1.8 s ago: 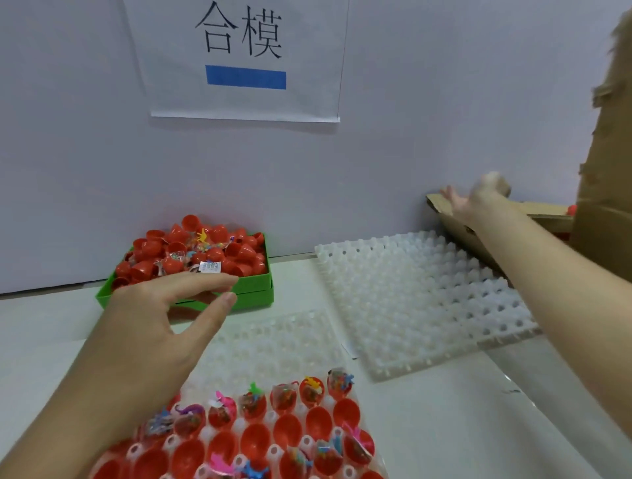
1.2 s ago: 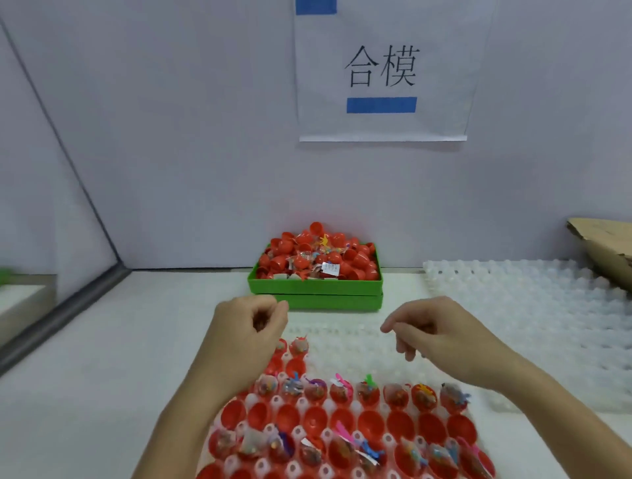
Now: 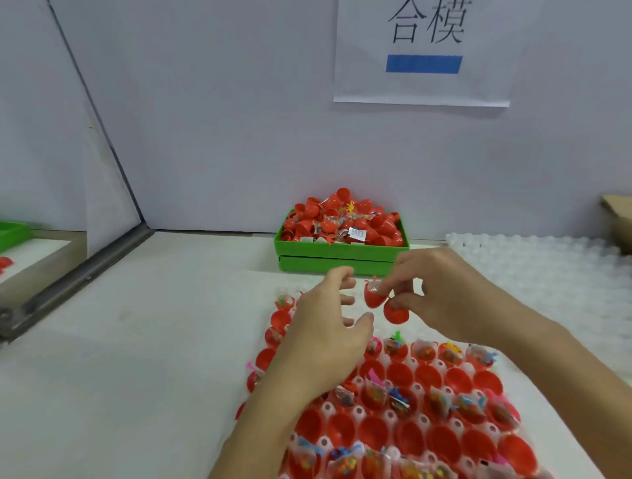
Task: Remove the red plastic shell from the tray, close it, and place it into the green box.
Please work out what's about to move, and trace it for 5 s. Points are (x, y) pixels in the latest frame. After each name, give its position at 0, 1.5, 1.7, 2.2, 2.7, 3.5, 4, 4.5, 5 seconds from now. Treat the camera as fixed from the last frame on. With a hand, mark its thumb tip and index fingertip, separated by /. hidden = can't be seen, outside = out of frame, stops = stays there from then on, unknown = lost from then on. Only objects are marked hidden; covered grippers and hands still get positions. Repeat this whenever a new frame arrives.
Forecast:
red plastic egg shell: (385, 302) (448, 334) (450, 332) (453, 333) (451, 331) (441, 326) stops
left hand: (374, 307)/(362, 263) (436, 349)/(436, 320) (436, 349)/(436, 323) (436, 345)/(425, 293) (432, 346)/(432, 323) (432, 336)/(435, 304) (435, 338)/(437, 303) (430, 328)/(434, 310) (431, 326)/(429, 302)
right hand: (391, 300)/(372, 301) (440, 330)/(424, 330) (441, 327)/(431, 335) (438, 328)/(421, 310) (439, 328)/(436, 312) (436, 340)/(434, 304) (435, 340)/(440, 313) (437, 337)/(444, 321) (435, 335)/(443, 320)

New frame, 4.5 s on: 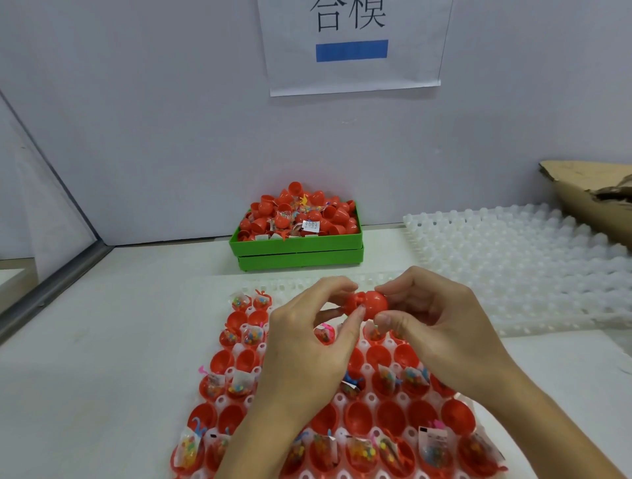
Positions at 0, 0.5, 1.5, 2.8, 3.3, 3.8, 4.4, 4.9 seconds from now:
left hand: (362, 308)/(364, 291) (363, 307)/(358, 284) (358, 323)/(362, 287) (366, 319)/(369, 297) (358, 313)/(369, 301) (353, 312)/(364, 312) (353, 319)/(363, 318) (368, 324)/(354, 280)
right hand: (373, 316)/(376, 300) (371, 314)/(375, 299) (370, 312)/(378, 304) (372, 313)/(379, 310) (368, 316)/(373, 312) (366, 320)/(371, 314) (366, 322)/(372, 318) (374, 313)/(379, 307)

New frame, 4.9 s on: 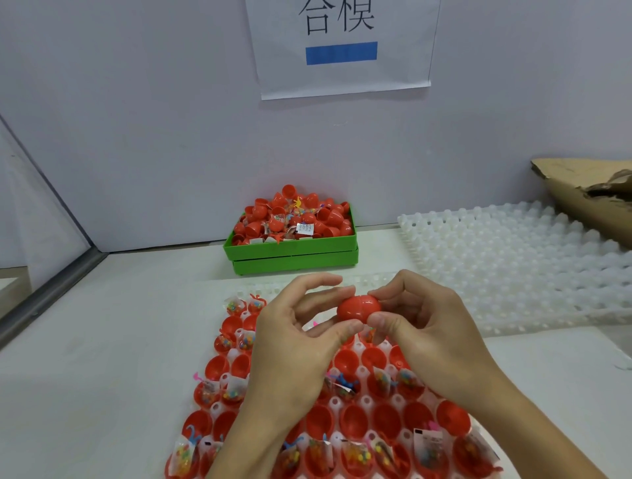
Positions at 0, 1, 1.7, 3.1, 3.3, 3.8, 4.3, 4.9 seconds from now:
left hand: (361, 326)/(346, 283) (358, 328)/(358, 301) (355, 326)/(354, 299) (340, 310)/(349, 279) (338, 305)/(352, 285) (340, 319)/(354, 300) (336, 291)/(358, 308) (350, 305)/(349, 280)
right hand: (368, 315)/(372, 309) (377, 321)/(373, 318) (372, 321)/(366, 318) (351, 313)/(338, 284) (359, 314)/(348, 280) (355, 330)/(353, 316) (359, 304)/(352, 307) (357, 314)/(355, 288)

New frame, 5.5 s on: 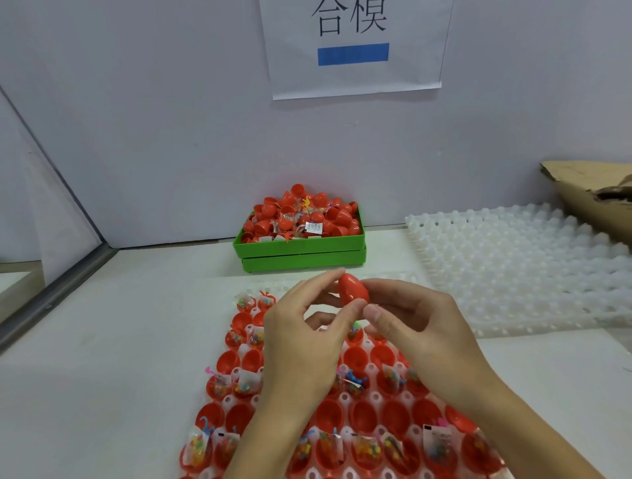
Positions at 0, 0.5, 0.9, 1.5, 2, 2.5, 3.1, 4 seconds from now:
red plastic egg shell: (353, 290) (412, 256) (576, 157) hidden hidden hidden hidden hidden
red plastic egg shell: (265, 309) (265, 309) (265, 309) (265, 309) (265, 309) (259, 312) (327, 282) (367, 226)
left hand: (360, 298)/(351, 268) (353, 295)/(364, 270) (352, 297)/(363, 281) (348, 287)/(348, 329) (258, 214)/(247, 253) (231, 216)/(233, 243) (316, 294)/(327, 261) (368, 239)/(363, 218)
right hand: (361, 311)/(354, 284) (413, 252)/(405, 259) (581, 147)/(578, 156) (420, 265)/(403, 268) (288, 297)/(286, 306) (270, 301)/(268, 309) (333, 276)/(314, 286) (365, 224)/(356, 219)

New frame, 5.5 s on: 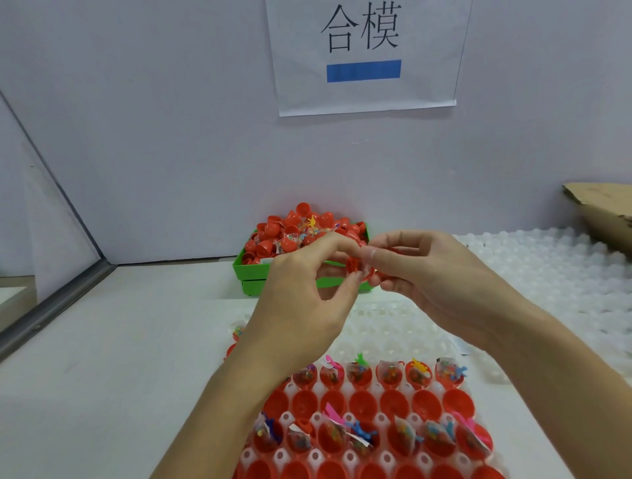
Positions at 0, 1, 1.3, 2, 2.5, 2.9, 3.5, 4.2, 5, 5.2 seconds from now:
red plastic egg shell: (363, 263) (366, 249) (365, 250) (361, 244) (364, 246) (362, 241) (364, 244) (362, 251) (356, 252) (348, 251)
left hand: (365, 272)/(375, 257) (362, 260)/(357, 258) (369, 263)/(364, 248) (370, 256)/(362, 230) (364, 255)/(372, 241) (370, 260)/(359, 218) (368, 260)/(368, 225) (367, 260)/(363, 223) (360, 260)/(355, 225) (360, 252)/(343, 210)
right hand: (363, 254)/(359, 254) (374, 262)/(362, 229) (367, 270)/(356, 228) (368, 253)/(371, 231) (368, 259)/(368, 232) (365, 255)/(369, 231) (368, 259)/(371, 236) (375, 263)/(370, 240) (368, 265)/(356, 242) (336, 260)/(328, 237)

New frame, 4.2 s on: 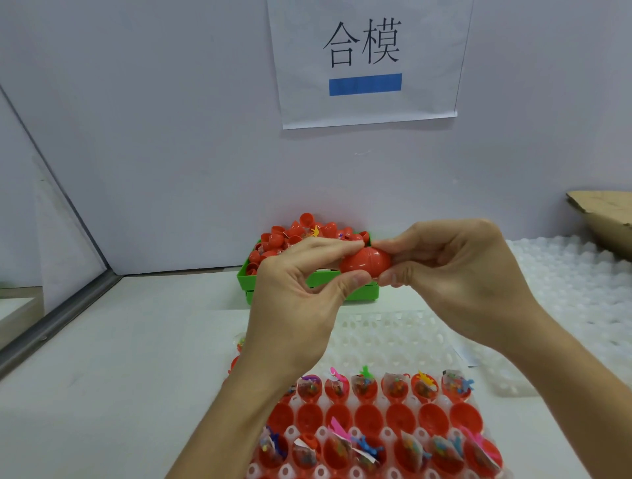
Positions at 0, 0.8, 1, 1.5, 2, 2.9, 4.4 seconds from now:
red plastic egg shell: (365, 263) (360, 264) (352, 264) (358, 258) (358, 263) (354, 257) (360, 258)
left hand: (371, 273)/(366, 236) (364, 272)/(358, 237) (364, 265)/(346, 223) (357, 250)/(365, 236) (353, 251)/(374, 237) (367, 278)/(362, 235) (364, 273)/(358, 238)
right hand: (379, 275)/(374, 253) (372, 277)/(360, 255) (340, 273)/(332, 251) (360, 268)/(344, 239) (352, 266)/(342, 240) (360, 270)/(359, 235) (367, 250)/(339, 267)

